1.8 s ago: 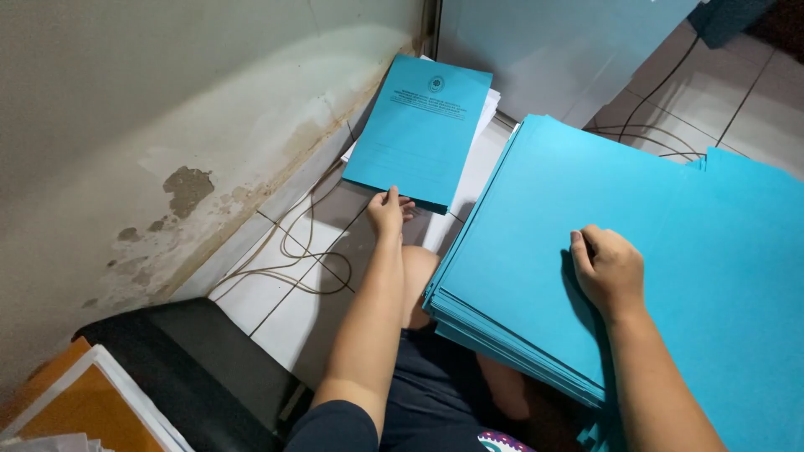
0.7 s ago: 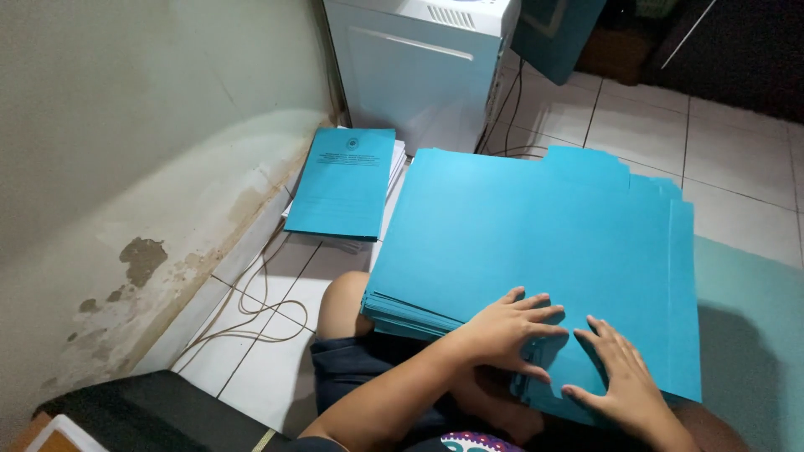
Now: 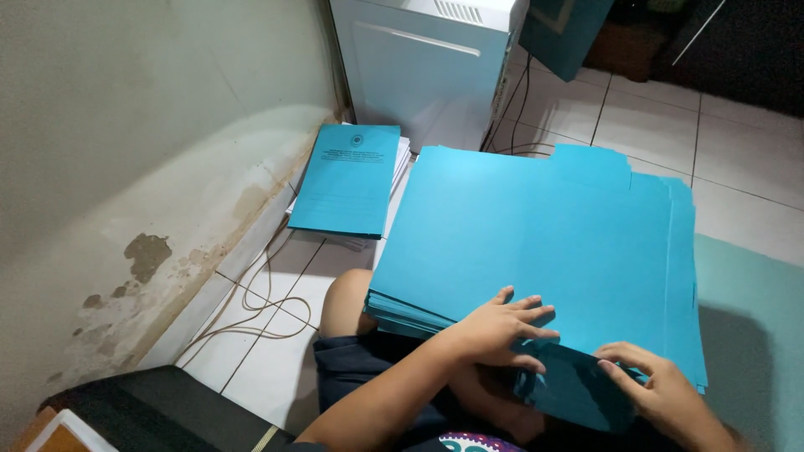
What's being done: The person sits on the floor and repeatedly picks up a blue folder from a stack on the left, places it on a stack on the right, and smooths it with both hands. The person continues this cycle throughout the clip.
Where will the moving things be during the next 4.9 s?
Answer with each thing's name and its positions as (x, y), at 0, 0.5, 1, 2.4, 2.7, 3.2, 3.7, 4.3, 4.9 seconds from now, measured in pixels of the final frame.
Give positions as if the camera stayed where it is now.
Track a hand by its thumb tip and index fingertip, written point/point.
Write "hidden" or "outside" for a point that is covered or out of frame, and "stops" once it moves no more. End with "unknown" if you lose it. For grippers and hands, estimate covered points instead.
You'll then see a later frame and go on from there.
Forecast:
blue paper folder: (538, 249) (526, 243) (526, 243) (506, 231) (497, 231) (487, 232) stops
left hand: (540, 372)/(559, 338) (542, 328)/(551, 297) (544, 347)/(552, 306) (539, 311)/(547, 289) (537, 321)/(548, 318) (541, 339)/(547, 334) (543, 347)/(568, 334) stops
right hand: (600, 359)/(586, 365) (595, 313)/(590, 314) (551, 332)/(558, 292) (562, 331)/(554, 301) (686, 309)/(627, 292) (583, 329)/(582, 294) (570, 301)/(588, 264) (576, 274)/(594, 243) (595, 221)/(619, 197)

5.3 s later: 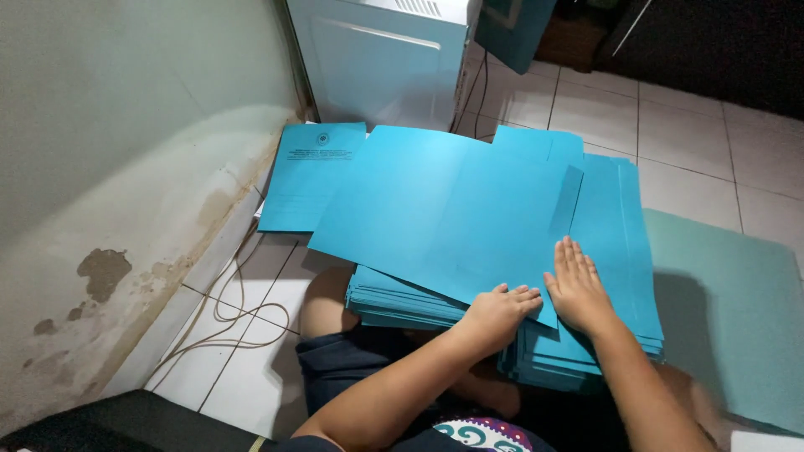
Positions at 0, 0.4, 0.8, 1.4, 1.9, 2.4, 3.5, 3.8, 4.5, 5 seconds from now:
blue paper folder: (452, 216) (454, 231) (560, 261) (500, 255) (492, 255) (495, 273) (491, 283) (492, 281) (489, 266) (493, 284)
left hand: (511, 318)/(540, 300) (509, 315)/(540, 311) (423, 243)/(424, 225) (457, 248)/(437, 214) (462, 233)/(439, 206) (468, 253)/(460, 225) (457, 253)/(436, 222) (450, 252)/(434, 222) (426, 246)/(395, 220) (469, 242)/(449, 215)
right hand: (545, 276)/(559, 246) (602, 288)/(603, 264) (667, 257)/(655, 249) (551, 263)/(574, 239) (529, 257)/(550, 229) (474, 250)/(469, 220) (498, 248)/(514, 215) (478, 242)/(478, 213) (563, 270)/(576, 241) (485, 256)/(497, 228)

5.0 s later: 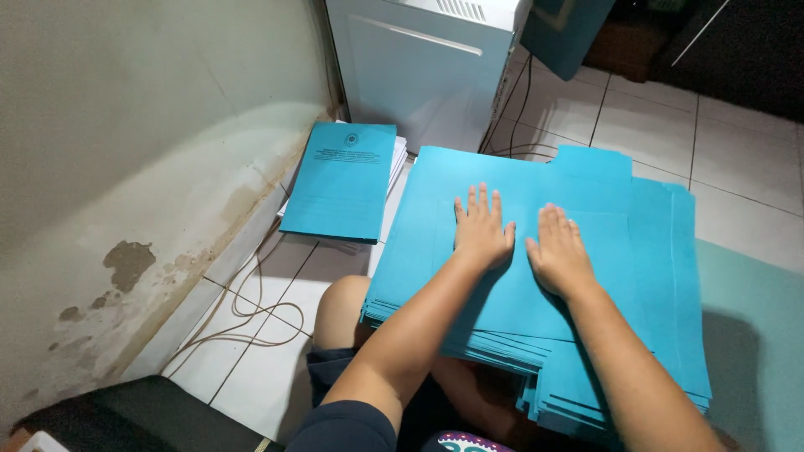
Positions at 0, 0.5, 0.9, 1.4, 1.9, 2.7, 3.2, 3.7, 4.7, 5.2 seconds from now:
blue paper folder: (534, 270) (536, 262) (536, 247) (537, 279) (532, 281) (533, 257) (535, 272) (599, 264) (517, 134) (352, 166)
left hand: (514, 224)/(495, 196) (483, 227)/(474, 200) (520, 295)/(494, 250) (515, 244)/(500, 209) (471, 219)/(464, 194) (484, 305)/(483, 269) (480, 333)/(472, 280) (452, 301)/(472, 292) (431, 252)/(436, 249) (353, 222)/(358, 234)
right hand: (528, 242)/(542, 214) (577, 240)/(613, 224) (565, 280)/(608, 265) (514, 259)/(534, 229) (571, 242)/(590, 218) (606, 299)/(652, 283) (641, 297)/(637, 299) (713, 296)/(695, 300) (568, 249)/(548, 241) (540, 256)/(547, 268)

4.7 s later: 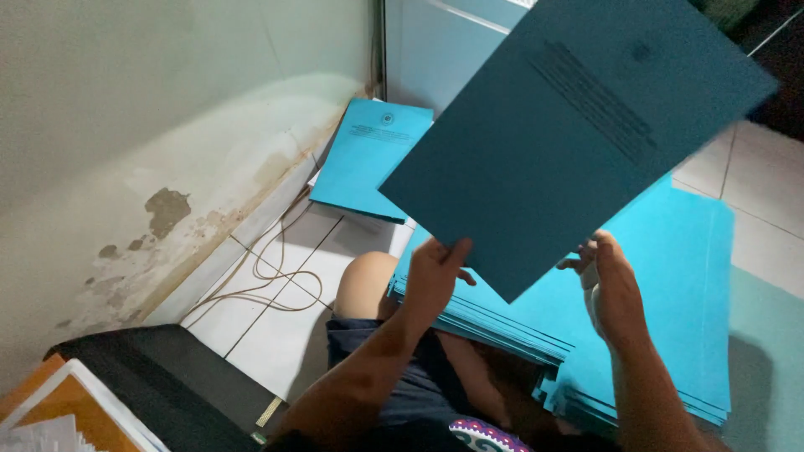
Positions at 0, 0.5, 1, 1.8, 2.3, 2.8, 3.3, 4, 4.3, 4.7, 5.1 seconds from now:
blue paper folder: (572, 132) (384, 148) (379, 158) (377, 159) (378, 160) (386, 148) stops
blue paper folder: (572, 286) (572, 286) (572, 286) (572, 286) (572, 286) (572, 286) (572, 286) (593, 242) stops
left hand: (465, 243)/(470, 241) (378, 205)/(380, 218) (376, 210)/(377, 217) (370, 210)/(372, 216) (367, 212)/(369, 215) (364, 208)/(367, 213) (571, 291)/(572, 257) stops
right hand: (606, 257)/(584, 247) (568, 261)/(574, 274) (566, 258)/(574, 273) (568, 261)/(576, 274) (568, 261)/(575, 274) (565, 255)/(572, 267) (572, 273)/(576, 262) (612, 388)/(606, 346) (587, 398)/(599, 339) (603, 398)/(605, 352) (629, 333)/(637, 327)

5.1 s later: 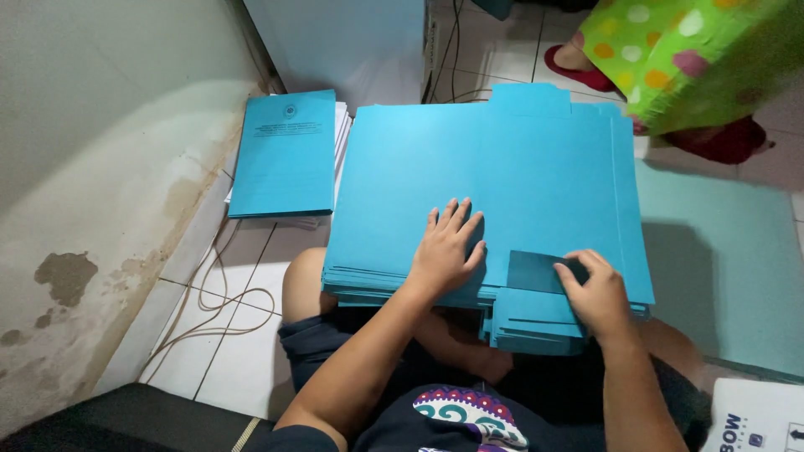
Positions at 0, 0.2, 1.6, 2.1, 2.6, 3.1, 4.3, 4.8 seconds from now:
blue paper folder: (487, 196) (490, 193) (489, 200) (491, 201) (486, 194) (453, 204) (428, 198) (427, 189)
left hand: (485, 246)/(484, 214) (506, 270)/(518, 239) (486, 254)/(495, 218) (538, 293)/(543, 258) (536, 284)/(567, 257) (500, 287)/(519, 260) (493, 301)/(528, 283) (497, 302)/(529, 280)
right hand: (555, 268)/(561, 259) (537, 265)/(557, 236) (540, 260)/(566, 232) (574, 249)/(579, 225) (697, 304)/(702, 290) (583, 290)/(613, 253) (535, 214)/(550, 185) (536, 227)/(550, 195)

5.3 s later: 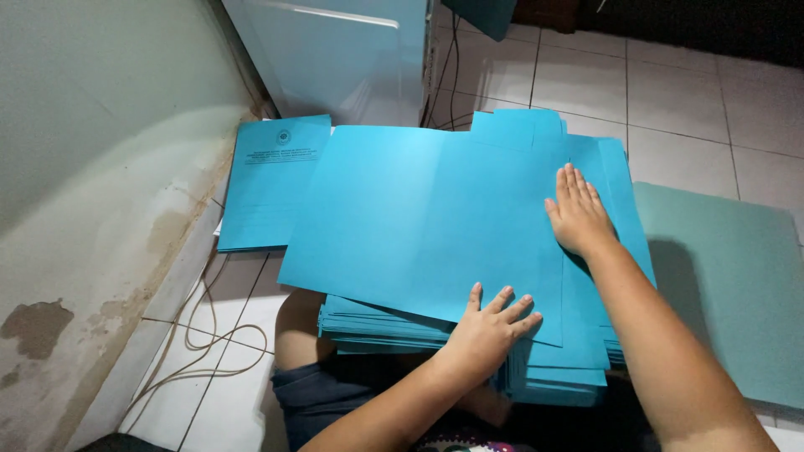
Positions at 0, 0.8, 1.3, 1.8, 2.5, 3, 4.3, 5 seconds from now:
blue paper folder: (430, 220) (431, 228) (437, 221) (495, 283) (491, 257) (484, 247) (491, 238) (500, 272)
left hand: (507, 339)/(540, 314) (512, 342)/(542, 319) (517, 333)/(545, 311) (477, 407)/(539, 413) (397, 226)/(392, 205) (467, 237)/(438, 207) (525, 291)/(520, 252) (467, 240)/(474, 212)
right hand: (548, 200)/(562, 169) (546, 195)/(562, 166) (542, 269)/(554, 233) (671, 296)/(650, 271) (573, 255)/(602, 232) (525, 256)/(537, 224) (538, 265)/(560, 232) (472, 242)/(481, 209)

